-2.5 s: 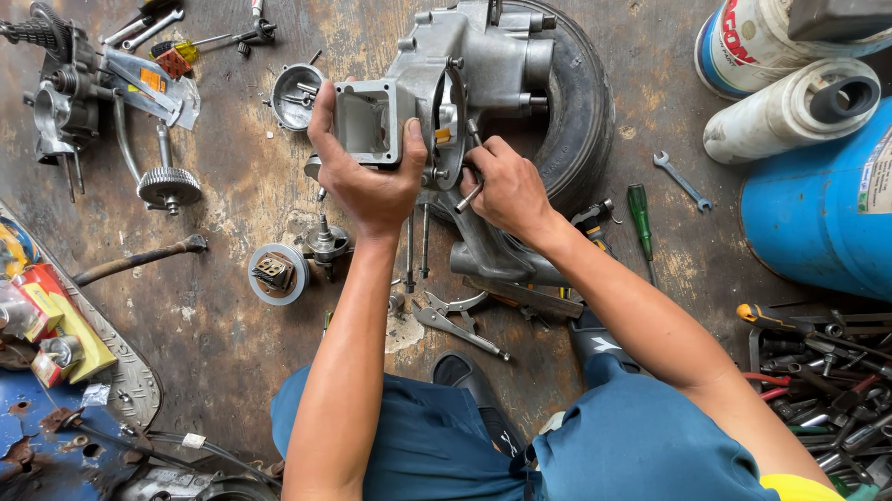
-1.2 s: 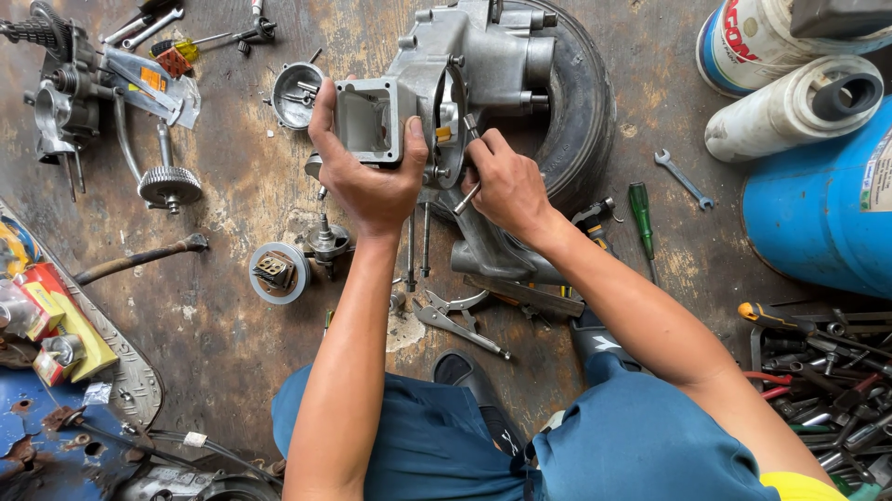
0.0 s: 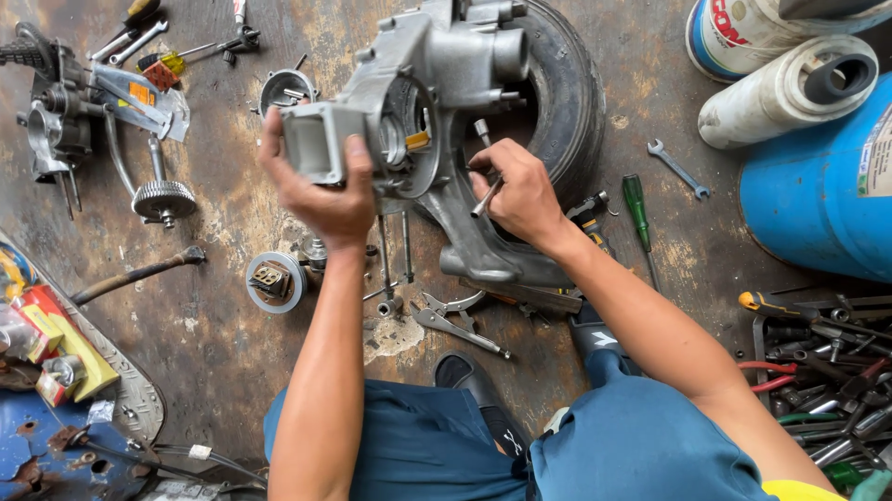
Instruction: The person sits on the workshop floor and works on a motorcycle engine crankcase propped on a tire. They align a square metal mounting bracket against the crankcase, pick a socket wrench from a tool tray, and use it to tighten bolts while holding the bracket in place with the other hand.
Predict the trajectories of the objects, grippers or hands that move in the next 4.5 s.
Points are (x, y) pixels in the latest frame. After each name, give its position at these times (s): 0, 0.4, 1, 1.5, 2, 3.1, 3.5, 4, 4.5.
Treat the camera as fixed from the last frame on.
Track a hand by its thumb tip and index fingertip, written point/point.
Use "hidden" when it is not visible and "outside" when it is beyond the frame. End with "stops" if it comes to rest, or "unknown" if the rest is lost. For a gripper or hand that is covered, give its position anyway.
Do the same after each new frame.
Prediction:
Y-shaped socket wrench: (496, 175) (499, 172) (502, 171) (512, 169) (532, 180) (523, 181) (482, 170) (474, 168) (472, 170)
left hand: (355, 134)/(277, 110) (328, 146)/(263, 119) (329, 143)/(269, 118) (328, 143)/(266, 117) (328, 143)/(264, 117) stops
right hand: (475, 175)/(474, 166) (476, 176)/(476, 164) (475, 178)/(483, 169) (476, 185)/(490, 176) (495, 189)/(500, 171) (486, 187)/(492, 179) (450, 163)/(454, 164) (447, 166)/(447, 166) (444, 168)/(446, 166)

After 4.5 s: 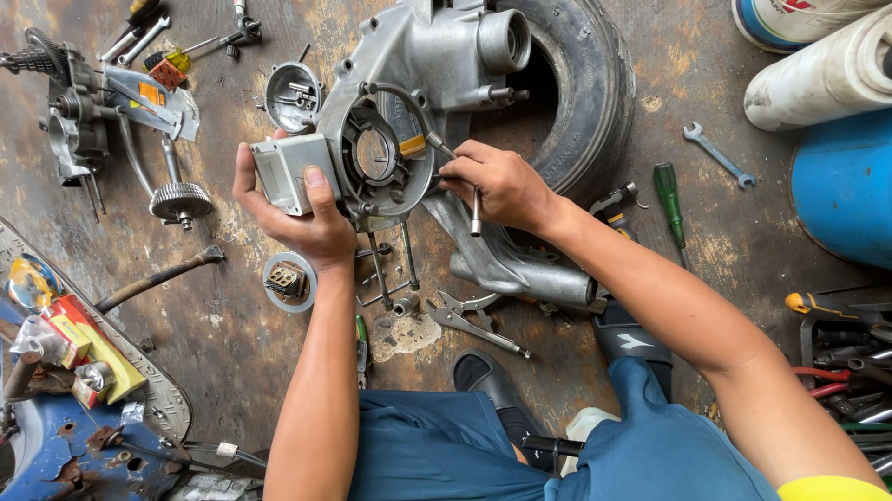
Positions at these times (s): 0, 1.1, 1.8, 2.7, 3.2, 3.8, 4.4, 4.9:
silver engine crankcase: (420, 129) (416, 131) (419, 130) (422, 130) (424, 132) (416, 135) (407, 143) (407, 142)
left hand: (315, 166)/(241, 144) (315, 166)/(239, 144) (319, 166)/(244, 144) (324, 167)/(251, 144) (315, 172)/(253, 147) (314, 177)/(253, 155) (319, 183)/(258, 165) (317, 184)/(255, 165)
right hand: (443, 178)/(445, 175) (439, 180)/(445, 173) (434, 171)/(463, 177) (431, 182)/(462, 177) (434, 175)/(460, 175) (439, 187)/(454, 181) stops

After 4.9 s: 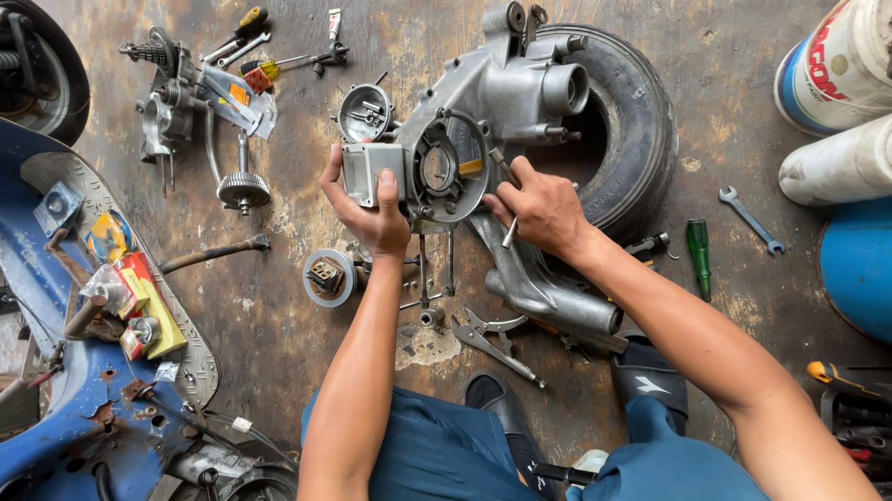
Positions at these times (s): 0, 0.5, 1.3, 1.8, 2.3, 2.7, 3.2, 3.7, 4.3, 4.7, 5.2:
silver engine crankcase: (477, 149) (478, 149) (478, 145) (478, 146) (478, 146) (483, 149) (515, 170) (525, 161) (525, 175) (521, 148) (528, 149)
Y-shaped socket wrench: (520, 195) (519, 194) (519, 192) (518, 193) (519, 195) (628, 215) (758, 219) (759, 244) (770, 265) stops
left hand: (390, 171)/(338, 145) (391, 170)/(339, 146) (390, 167)/(338, 144) (392, 167)/(338, 144) (391, 166)/(336, 142) (404, 160)/(341, 136) (484, 150)/(399, 111) (509, 144)/(424, 97) (517, 153)/(444, 89) (529, 174)/(457, 89) (544, 201)/(462, 71)
right hand: (491, 197)/(508, 195) (487, 197)/(507, 192) (490, 195)/(503, 187) (493, 194)/(501, 187) (493, 196)/(497, 182) (597, 188)/(610, 200) (739, 224)/(743, 214) (742, 238)/(763, 241) (609, 232)/(616, 215) (506, 257)/(540, 205) (513, 255)/(539, 212)

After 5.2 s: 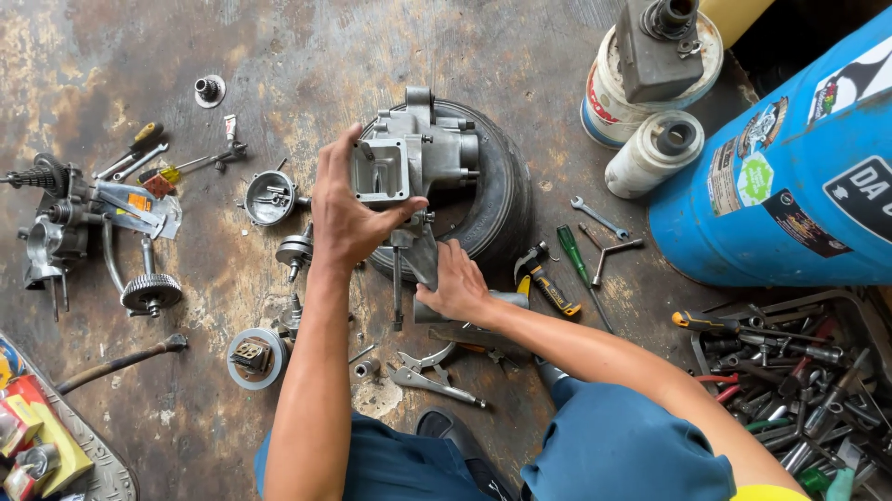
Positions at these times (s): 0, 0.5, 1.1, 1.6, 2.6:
left hand: (430, 204)/(355, 121) (428, 203)/(354, 127) (430, 184)/(371, 123) (445, 195)/(423, 158) (434, 201)/(419, 161)
right hand: (423, 288)/(436, 249) (429, 290)/(441, 245) (479, 280)/(478, 257) (533, 276)/(529, 263) (527, 288)/(523, 279)

